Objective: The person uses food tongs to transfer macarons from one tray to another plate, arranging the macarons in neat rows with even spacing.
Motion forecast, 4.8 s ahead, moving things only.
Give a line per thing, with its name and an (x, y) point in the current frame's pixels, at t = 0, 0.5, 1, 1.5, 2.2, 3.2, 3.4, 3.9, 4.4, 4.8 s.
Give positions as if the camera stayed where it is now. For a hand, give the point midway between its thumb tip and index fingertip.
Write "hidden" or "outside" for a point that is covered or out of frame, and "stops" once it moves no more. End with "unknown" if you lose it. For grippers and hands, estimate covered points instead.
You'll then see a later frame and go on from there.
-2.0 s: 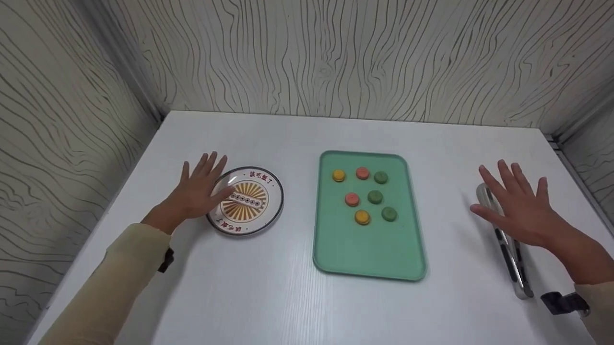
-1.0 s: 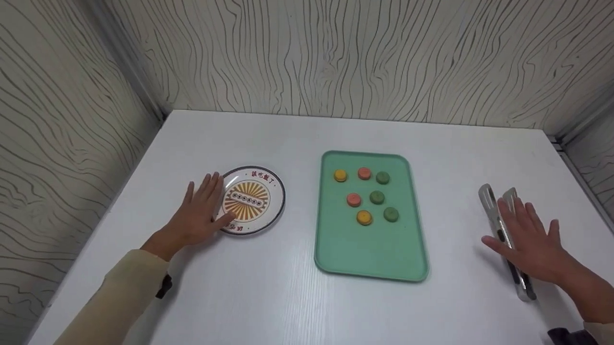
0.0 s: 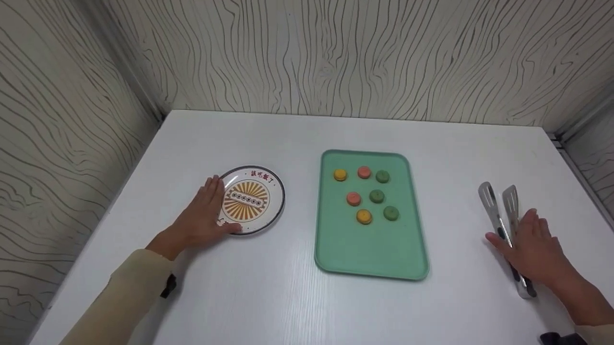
metal food tongs: (509, 240) (510, 239) (508, 238) (508, 233) (510, 225) (515, 211) (514, 208) (501, 205) (492, 208) (486, 208)
right hand: (514, 231) (510, 235) (506, 247) (512, 242) (518, 238) (520, 225) (519, 222) (508, 219) (499, 220) (492, 219)

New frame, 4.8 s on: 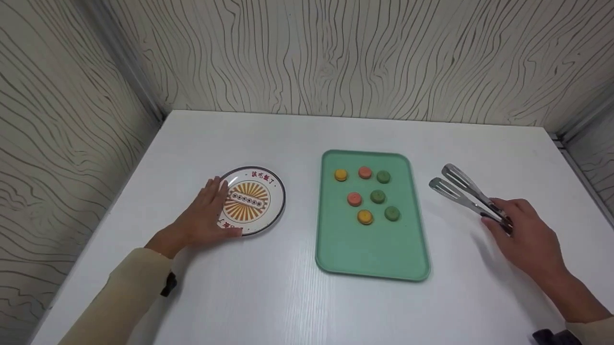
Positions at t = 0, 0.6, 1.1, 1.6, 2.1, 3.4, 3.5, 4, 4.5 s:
metal food tongs: (487, 209) (468, 216) (457, 222) (446, 225) (440, 225) (434, 225) stops
right hand: (494, 220) (473, 226) (461, 232) (449, 236) (443, 236) stops

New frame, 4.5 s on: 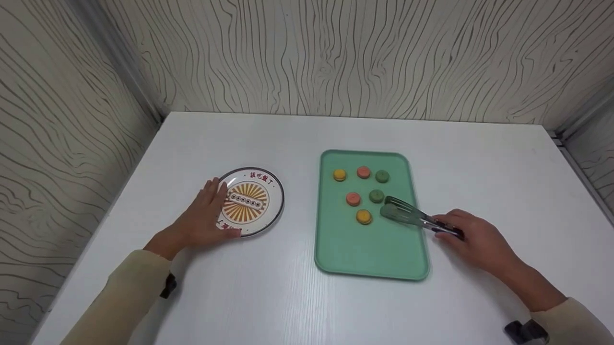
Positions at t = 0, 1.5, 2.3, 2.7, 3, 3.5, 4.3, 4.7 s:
metal food tongs: (433, 223) (432, 217) (427, 204) (422, 196) (415, 193) (392, 186) (348, 189) (338, 187)
green macaron: (390, 209) (389, 203) (383, 191) (377, 184) (371, 180) (348, 176) (307, 182) (298, 180)
right hand: (440, 237) (441, 232) (437, 218) (430, 211) (423, 206) (401, 199) (356, 207) (346, 201)

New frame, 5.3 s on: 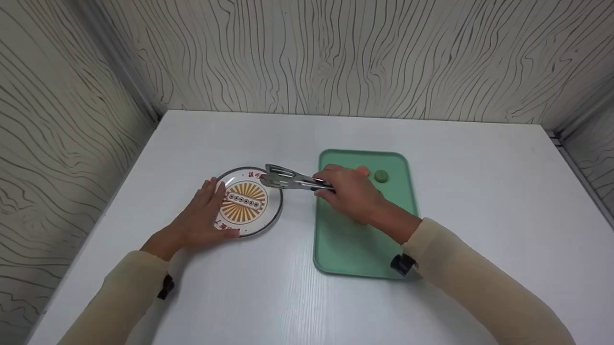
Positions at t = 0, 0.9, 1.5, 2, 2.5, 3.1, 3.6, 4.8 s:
metal food tongs: (311, 183) (282, 177) (273, 180) (266, 183) (264, 185) (264, 185) (265, 185) (275, 184)
green macaron: (272, 177) (246, 172) (240, 176) (236, 179) (235, 181) stops
right hand: (321, 197) (294, 190) (285, 193) (278, 196) (277, 198) (276, 200) (277, 200) (287, 195)

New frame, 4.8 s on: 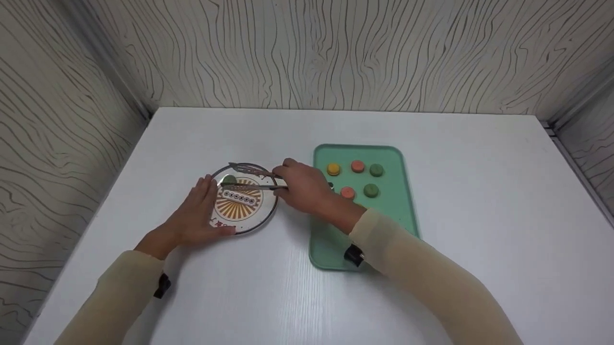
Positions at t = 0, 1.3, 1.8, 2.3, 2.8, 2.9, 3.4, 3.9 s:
metal food tongs: (270, 180) (330, 186) (351, 201) (369, 207) (384, 206) (388, 203) (398, 198) (411, 195)
right hand: (282, 191) (340, 199) (359, 216) (379, 218) (393, 219) (396, 217) (408, 210) (418, 209)

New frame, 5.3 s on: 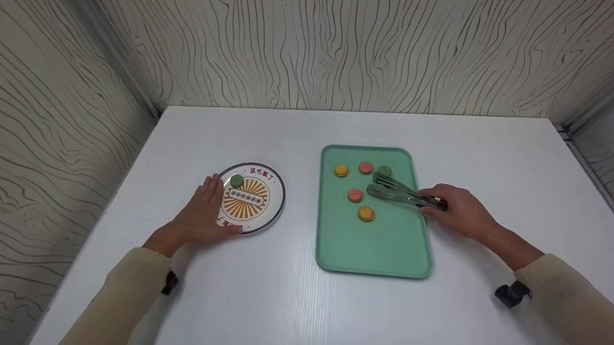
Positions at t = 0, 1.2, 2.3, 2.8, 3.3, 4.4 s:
metal food tongs: (419, 198) (418, 197) (411, 188) (402, 183) (382, 181) (351, 179)
green macaron: (379, 190) (378, 186) (370, 176) (359, 170) (339, 170) (311, 173)
right hand: (426, 211) (425, 210) (418, 201) (410, 195) (388, 193) (359, 194)

